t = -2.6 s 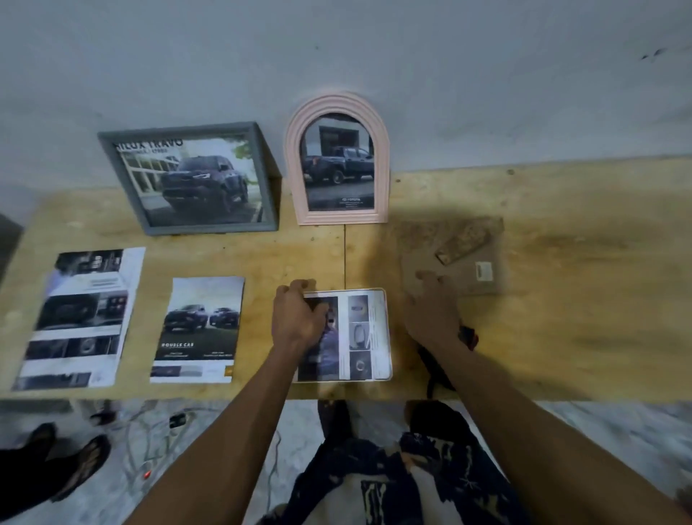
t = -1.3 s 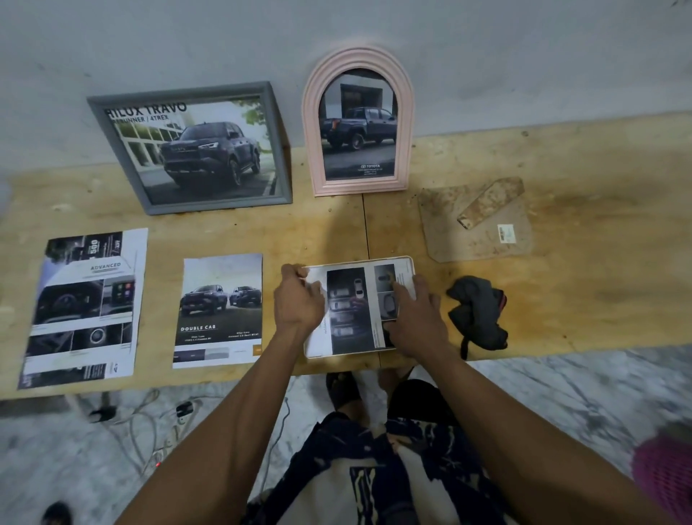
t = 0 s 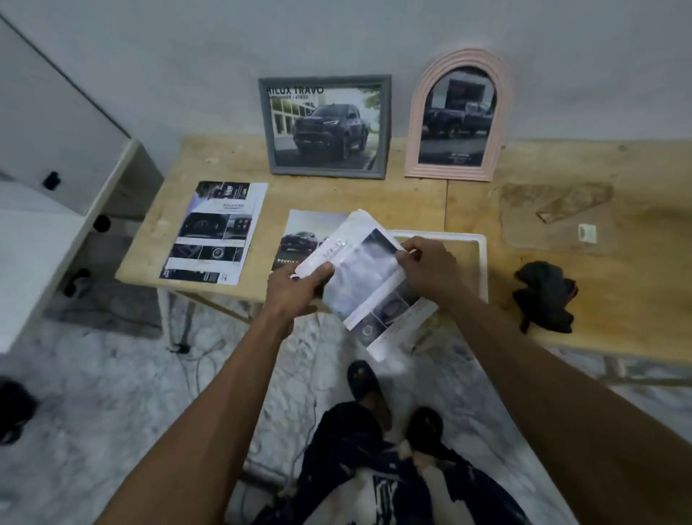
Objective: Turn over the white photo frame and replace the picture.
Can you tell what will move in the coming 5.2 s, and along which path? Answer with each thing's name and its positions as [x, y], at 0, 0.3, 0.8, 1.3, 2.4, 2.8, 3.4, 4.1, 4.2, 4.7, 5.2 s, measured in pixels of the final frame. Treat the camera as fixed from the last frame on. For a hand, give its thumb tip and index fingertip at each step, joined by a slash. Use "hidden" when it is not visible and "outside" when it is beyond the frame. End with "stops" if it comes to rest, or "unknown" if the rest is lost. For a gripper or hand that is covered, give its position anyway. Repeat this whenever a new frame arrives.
"Safety" brochure picture: [365, 281] [325, 250] [212, 234] stops
"Double Cab" truck picture: [303, 238] [303, 238] [303, 238] [303, 238] [304, 246] [312, 250] [301, 253] [423, 285] [434, 282] [435, 274] [431, 266]
left hand: [331, 264]/[320, 270] [306, 274]/[288, 262] [188, 243]/[177, 229] [188, 241]/[182, 232] [280, 249]/[273, 240] [295, 251]/[291, 249] [289, 275]/[280, 269] [384, 285]/[370, 281] [396, 285]/[381, 278] [397, 278]/[388, 268] [391, 271]/[379, 255]
right hand: [401, 253]/[399, 255] [358, 237]/[356, 242] [245, 240]/[239, 234] [233, 237]/[232, 228] [326, 250]/[340, 244] [337, 244]/[341, 244] [347, 234]/[375, 231] [468, 296]/[487, 267] [481, 291]/[497, 267] [488, 281]/[492, 267] [487, 274]/[491, 261]

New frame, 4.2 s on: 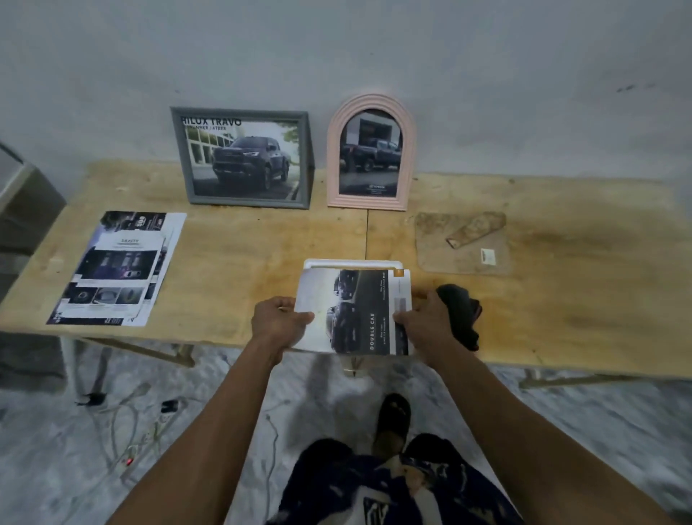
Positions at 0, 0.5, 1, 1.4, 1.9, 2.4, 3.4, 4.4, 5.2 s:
white photo frame: [353, 264] [353, 264] [353, 264] [353, 264] [353, 264] [353, 264] [353, 264] [353, 264] [348, 299]
"Double Cab" truck picture: [353, 311] [356, 303] [353, 295] [353, 295] [352, 295] [351, 302] stops
brown frame backing board: [462, 242] [462, 242] [462, 242] [462, 242] [462, 242] [462, 242] [459, 240] [377, 266] [381, 294]
left hand: [315, 317]/[300, 311] [318, 308]/[310, 299] [314, 301]/[302, 286] [330, 309]/[309, 281] [330, 310]/[310, 283] [337, 271]/[315, 246] [443, 229]/[422, 232] [354, 258]/[331, 252] [304, 291]/[297, 287]
right hand: [395, 317]/[409, 293] [404, 306]/[407, 293] [404, 299]/[408, 286] [380, 304]/[395, 275] [378, 302]/[395, 273] [407, 283]/[420, 262] [493, 228]/[509, 233] [397, 241]/[432, 241] [392, 271]/[434, 261]

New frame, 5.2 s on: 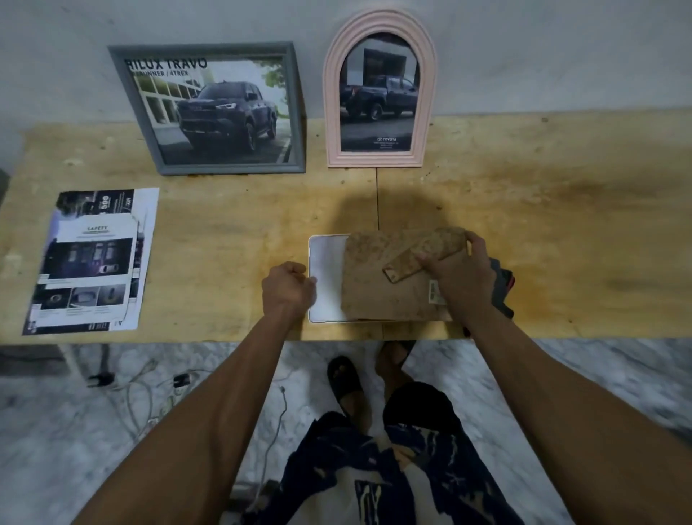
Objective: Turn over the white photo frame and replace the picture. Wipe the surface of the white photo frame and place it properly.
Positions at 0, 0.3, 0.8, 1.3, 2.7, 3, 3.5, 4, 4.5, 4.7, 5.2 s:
white photo frame: [362, 278] [360, 278] [364, 278] [365, 278] [365, 277] [365, 276] [366, 278] [369, 256] [371, 204] [378, 221] [378, 258]
"Double Cab" truck picture: [328, 278] [328, 278] [328, 278] hidden hidden hidden hidden hidden [371, 206] [378, 222] [379, 258]
brown frame backing board: [402, 275] [398, 275] [381, 275] [367, 277] [366, 276] [366, 276] [367, 279] [367, 250] hidden hidden hidden
left hand: [313, 278]/[304, 272] [309, 285]/[311, 276] [308, 285]/[309, 274] [323, 281]/[310, 276] [348, 317]/[340, 256] [350, 316]/[319, 257] [326, 282]/[320, 292] [316, 251]/[310, 254] [314, 214]/[325, 228] [322, 236]/[333, 236] [339, 275]/[338, 275]
right hand: [417, 250]/[464, 233] [411, 251]/[459, 229] [393, 251]/[440, 242] [382, 256]/[427, 243] [392, 310]/[395, 264] [394, 309]/[396, 262] [387, 314]/[386, 265] [396, 273]/[383, 254] [421, 204]/[427, 180] [422, 226]/[429, 207] [422, 270]/[420, 254]

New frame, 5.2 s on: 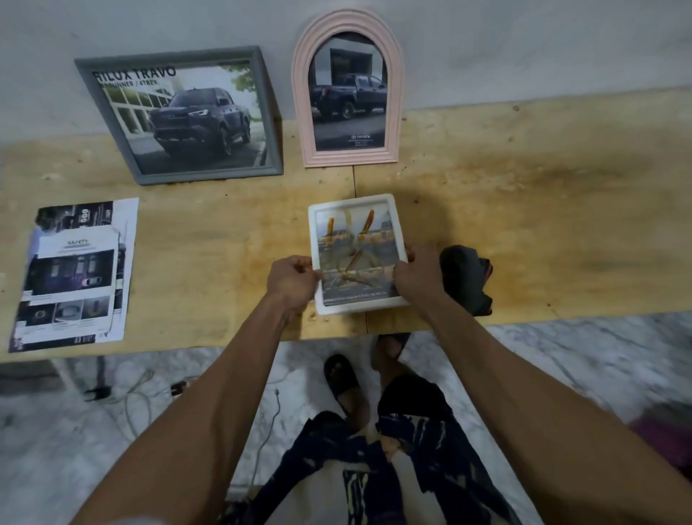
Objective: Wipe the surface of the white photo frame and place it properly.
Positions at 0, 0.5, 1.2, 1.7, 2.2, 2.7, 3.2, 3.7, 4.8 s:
"Double Cab" truck picture: [358, 254] [358, 261] [356, 264] [360, 266] [352, 274] stops
black wiping cloth: [466, 279] [466, 279] [466, 279] [460, 269] [415, 233] [375, 227] [376, 228] [346, 235] [370, 263]
left hand: [320, 273]/[319, 273] [319, 280]/[317, 273] [321, 281]/[316, 275] [316, 274]/[315, 266] [308, 259]/[303, 248] [313, 263]/[303, 239] stops
right hand: [400, 263]/[398, 248] [398, 283]/[387, 268] [401, 277]/[402, 259] [442, 280]/[452, 256] [424, 228]/[421, 220] [379, 242]/[386, 212] [363, 242]/[364, 209] [337, 245]/[327, 218] [354, 278]/[358, 240]

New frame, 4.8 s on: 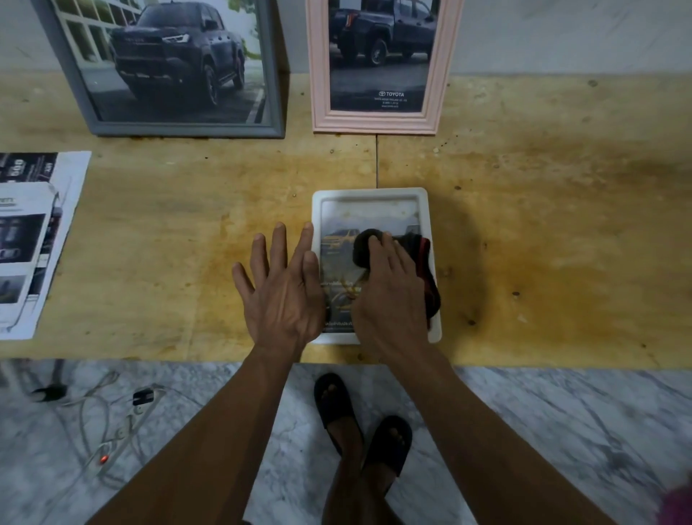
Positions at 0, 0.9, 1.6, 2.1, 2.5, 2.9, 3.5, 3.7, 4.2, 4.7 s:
black wiping cloth: [398, 258] [387, 289] [361, 304] [405, 298] [380, 308] [399, 225] [323, 217] [350, 224] [331, 253] [359, 314]
right hand: [367, 282]/[377, 229] [393, 304]/[370, 285] [353, 330]/[333, 318] [413, 331]/[399, 319] [397, 317]/[377, 290] [406, 225]/[405, 216] [318, 220]/[323, 212] [346, 236]/[351, 226] [320, 265]/[324, 260] [361, 326]/[352, 314]

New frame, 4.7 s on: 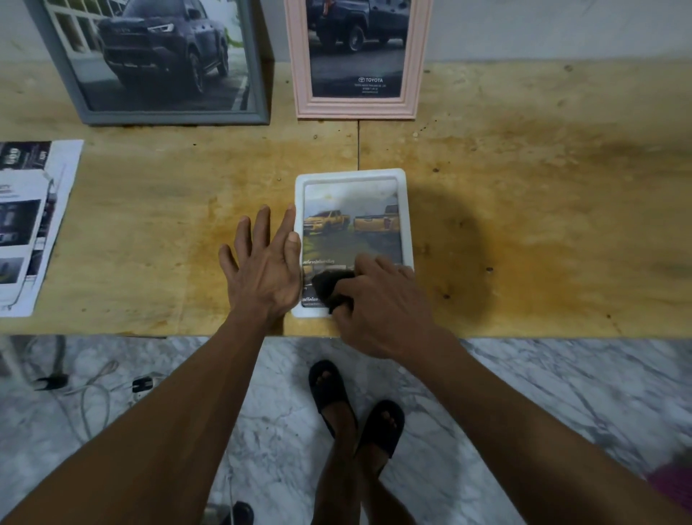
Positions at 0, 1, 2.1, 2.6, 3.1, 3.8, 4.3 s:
white photo frame: [353, 241] [353, 241] [353, 241] [350, 245] [383, 204] [591, 21] outside
"Double Cab" truck picture: [353, 241] [353, 241] [353, 241] [350, 246] [384, 203] outside outside
black wiping cloth: [336, 288] [360, 262] [470, 239] [479, 268] stops
left hand: [292, 235]/[287, 206] [293, 233]/[286, 205] [295, 232]/[291, 213] [294, 229]/[292, 227] [300, 196]/[295, 170] [501, 27]/outside outside
right hand: [337, 297]/[331, 289] [379, 277]/[372, 273] [451, 258]/[465, 240] [403, 254]/[402, 247] [478, 218]/[467, 198] outside outside

